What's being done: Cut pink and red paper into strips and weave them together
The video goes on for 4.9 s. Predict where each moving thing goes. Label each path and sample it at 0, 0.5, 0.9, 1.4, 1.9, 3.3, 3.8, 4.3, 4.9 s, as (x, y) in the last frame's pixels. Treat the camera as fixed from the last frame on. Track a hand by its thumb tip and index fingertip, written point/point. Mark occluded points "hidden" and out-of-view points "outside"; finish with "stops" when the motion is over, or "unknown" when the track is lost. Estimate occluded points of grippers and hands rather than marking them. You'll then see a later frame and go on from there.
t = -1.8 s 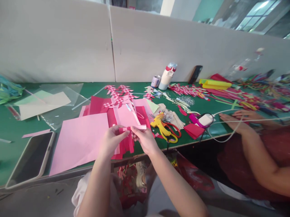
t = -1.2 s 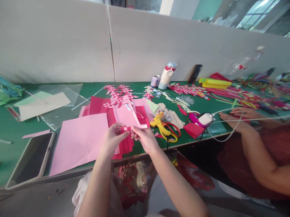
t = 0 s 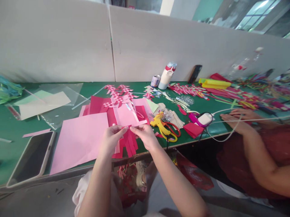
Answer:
red paper strips woven onto a pink strip: (129, 141) (129, 140) (129, 142) (125, 150) (128, 151) (127, 144) (128, 144) (128, 146) (128, 143)
left hand: (129, 127)/(127, 131) (128, 127)/(126, 129) (127, 129)/(124, 130) (124, 135)/(122, 134) (127, 136)/(125, 135) (124, 133)/(122, 134) (126, 135)/(124, 138) (122, 132)/(120, 135) (123, 130)/(121, 133)
right hand: (130, 127)/(130, 130) (128, 135)/(129, 135) (130, 140)/(129, 140) (127, 149)/(129, 153) (128, 140)/(129, 138) (124, 130)/(124, 131) (125, 128)/(127, 131) (123, 133)/(124, 135) (124, 137)/(125, 141)

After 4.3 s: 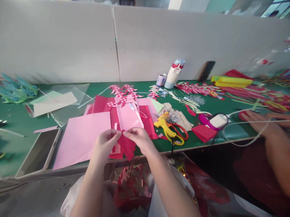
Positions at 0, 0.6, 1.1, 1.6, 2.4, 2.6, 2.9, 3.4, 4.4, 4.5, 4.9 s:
red paper strips woven onto a pink strip: (127, 146) (128, 144) (128, 143) (130, 140) (130, 142) (130, 143) (129, 144) (129, 144) (127, 143) (127, 143) (133, 140)
left hand: (122, 132)/(121, 134) (123, 129)/(121, 132) (121, 128)/(120, 132) (125, 135)/(121, 132) (124, 134)/(122, 133) (124, 133)/(121, 130) (122, 131)/(118, 127) (122, 132)/(117, 128) (123, 131)/(118, 130) (124, 131)/(119, 130) (121, 130)/(117, 128)
right hand: (123, 133)/(124, 135) (124, 137)/(125, 141) (125, 135)/(124, 137) (130, 133)/(131, 132) (126, 131)/(125, 133) (125, 133)/(125, 134) (124, 135)/(125, 136) (124, 135)/(126, 137) (125, 132)/(126, 133) (125, 132)/(126, 133) (127, 129)/(129, 132)

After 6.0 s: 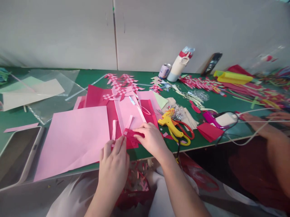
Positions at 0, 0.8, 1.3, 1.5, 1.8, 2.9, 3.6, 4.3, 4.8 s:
red paper strips woven onto a pink strip: (133, 136) (131, 139) (135, 141) (135, 141) (135, 141) (135, 141) (134, 142) (133, 144) (138, 149)
folded pink paper strip: (114, 130) (114, 130) (114, 130) (113, 134) (115, 134) (141, 142) (184, 131) (183, 143) (169, 165)
left hand: (123, 152)/(126, 138) (121, 150)/(124, 140) (112, 147)/(111, 142) (113, 148)/(112, 145) (113, 144)/(113, 144) (117, 145)/(117, 141) (154, 160)/(152, 145) (141, 168)/(145, 156) (139, 153)/(136, 146)
right hand: (135, 134)/(132, 130) (130, 131)/(127, 129) (140, 123)/(140, 128) (141, 123)/(140, 128) (142, 126)/(141, 131) (134, 144)/(129, 141) (161, 127)/(156, 128) (156, 135)/(153, 136) (145, 158)/(149, 157)

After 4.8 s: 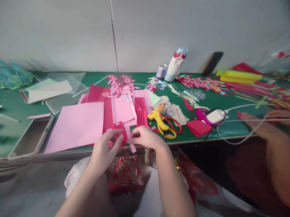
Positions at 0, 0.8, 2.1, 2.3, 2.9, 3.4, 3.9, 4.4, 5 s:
folded pink paper strip: (130, 137) (128, 139) (123, 151) (126, 146) (126, 148) (132, 145) (132, 146) (126, 143) (124, 140)
left hand: (121, 137)/(122, 133) (117, 136)/(116, 138) (117, 157)/(122, 155) (118, 158)/(119, 160) (120, 155)/(120, 159) (117, 147)/(118, 142) (121, 146)/(120, 144) (118, 141)/(118, 143) (121, 145)/(120, 143)
right hand: (127, 142)/(132, 143) (126, 136)/(131, 140) (120, 144)/(123, 142) (124, 141)/(125, 141) (124, 142)/(128, 147) (131, 142)/(136, 145) (131, 143)/(135, 145) (127, 140)/(129, 143) (124, 137)/(127, 141)

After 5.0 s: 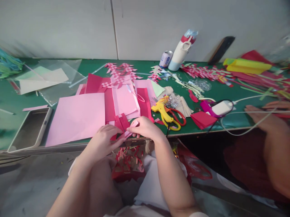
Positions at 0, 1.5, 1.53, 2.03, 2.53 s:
folded pink paper strip: (128, 133) (126, 129) (126, 128) (125, 125) (127, 124)
left hand: (126, 138)/(124, 135) (117, 133)/(121, 127) (116, 133)/(120, 128) (120, 140)/(124, 137) (119, 137)/(124, 132)
right hand: (128, 130)/(131, 133) (127, 126)/(130, 130) (126, 125)/(129, 129) (125, 122)/(127, 125) (124, 125)/(127, 124)

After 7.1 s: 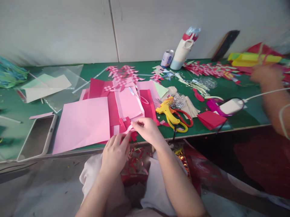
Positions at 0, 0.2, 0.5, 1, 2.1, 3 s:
left hand: (126, 142)/(131, 132) (125, 141)/(129, 133) (126, 139)/(128, 132) (129, 134)/(127, 133) (128, 133)/(127, 133) (127, 134)/(126, 134)
right hand: (131, 122)/(132, 129) (136, 123)/(131, 125) (138, 131)/(137, 125) (133, 128)/(131, 128) (135, 141)/(134, 138) (133, 117)/(133, 118)

